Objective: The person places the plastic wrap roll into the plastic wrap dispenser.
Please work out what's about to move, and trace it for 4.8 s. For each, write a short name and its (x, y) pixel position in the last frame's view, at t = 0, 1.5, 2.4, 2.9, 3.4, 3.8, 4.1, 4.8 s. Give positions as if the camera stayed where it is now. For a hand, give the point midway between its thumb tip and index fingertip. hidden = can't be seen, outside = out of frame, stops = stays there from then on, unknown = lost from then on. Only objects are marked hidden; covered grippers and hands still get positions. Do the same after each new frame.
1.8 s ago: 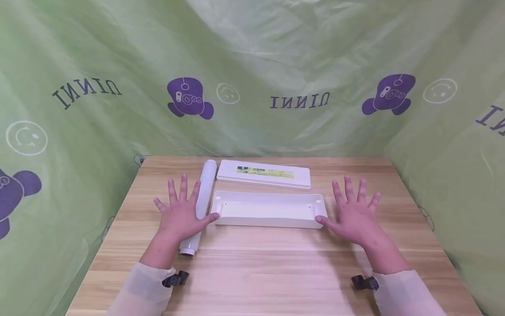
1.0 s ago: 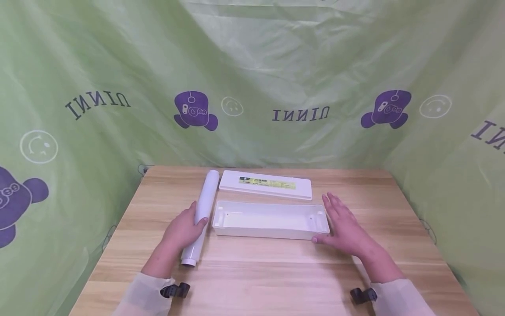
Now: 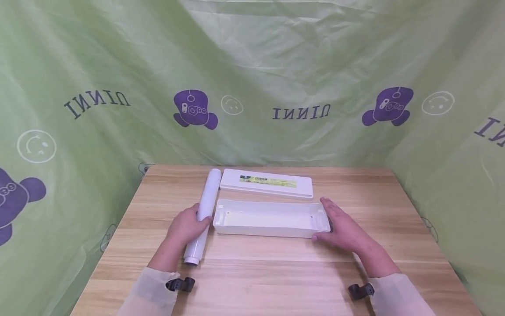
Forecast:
white plastic wrap roll: (204, 214) (199, 207) (204, 204) (205, 201) (211, 198) (214, 196) (218, 195) (227, 192)
left hand: (205, 212) (197, 205) (201, 200) (206, 200) (210, 197) (214, 197) (218, 198) (227, 197)

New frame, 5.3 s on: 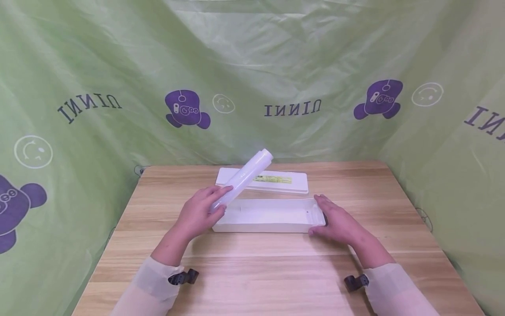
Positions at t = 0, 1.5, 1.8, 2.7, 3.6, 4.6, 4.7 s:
white plastic wrap roll: (230, 190) (250, 203) (253, 206) (258, 210) (261, 211) (265, 213) (265, 213)
left hand: (228, 198) (245, 211) (248, 215) (253, 217) (258, 218) (263, 219) (263, 219)

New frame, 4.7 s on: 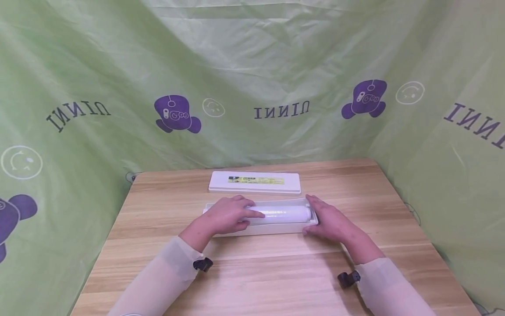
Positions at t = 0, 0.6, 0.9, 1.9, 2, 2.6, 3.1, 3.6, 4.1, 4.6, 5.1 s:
left hand: (255, 220) (259, 221) (258, 221) (255, 220) (255, 220) (253, 217) (251, 215) (248, 214) (244, 215) (238, 215) (231, 215)

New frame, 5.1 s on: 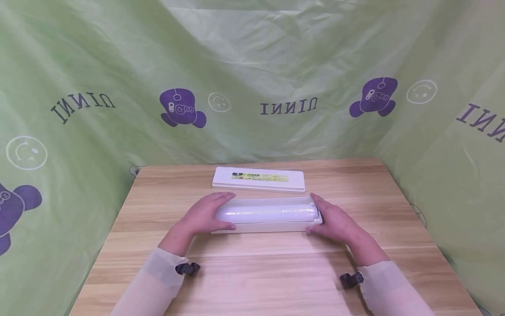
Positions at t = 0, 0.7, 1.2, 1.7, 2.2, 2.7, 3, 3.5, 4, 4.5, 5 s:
left hand: (235, 212) (226, 212) (220, 212) stops
right hand: (310, 212) (310, 213) (311, 213) (310, 212) (310, 212) (310, 212) (310, 212) (310, 211) (309, 208) (309, 200) (308, 189)

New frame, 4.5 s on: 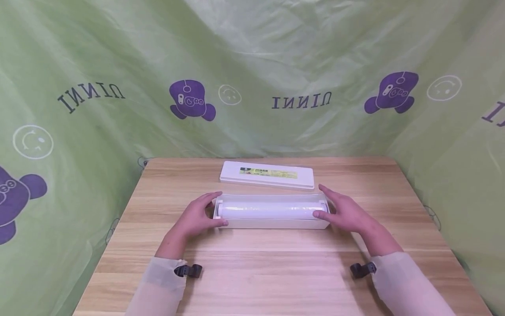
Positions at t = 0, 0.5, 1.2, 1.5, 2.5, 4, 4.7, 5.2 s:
right hand: (319, 199) (318, 187) (318, 181) (317, 180) (313, 175) (308, 178) stops

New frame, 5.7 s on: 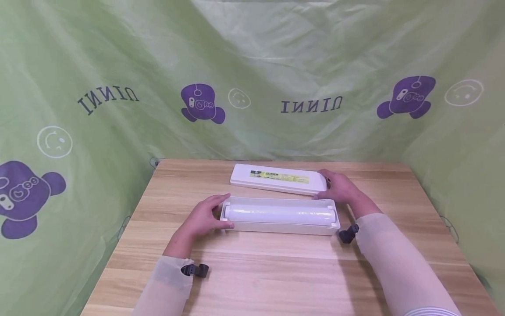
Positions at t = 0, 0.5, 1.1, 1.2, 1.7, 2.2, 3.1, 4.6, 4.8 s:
white dispenser lid with green label: (279, 178) (282, 178) (285, 175) (284, 175) (284, 174) (283, 177) (278, 186) (281, 202) (280, 203)
left hand: (232, 210) (231, 210) (231, 211) (232, 210) (228, 195) (228, 184) (230, 186) (232, 202) (231, 204)
right hand: (317, 184) (321, 184) (326, 182) (327, 182) (329, 181) (328, 182) (325, 190) (330, 206) (330, 208)

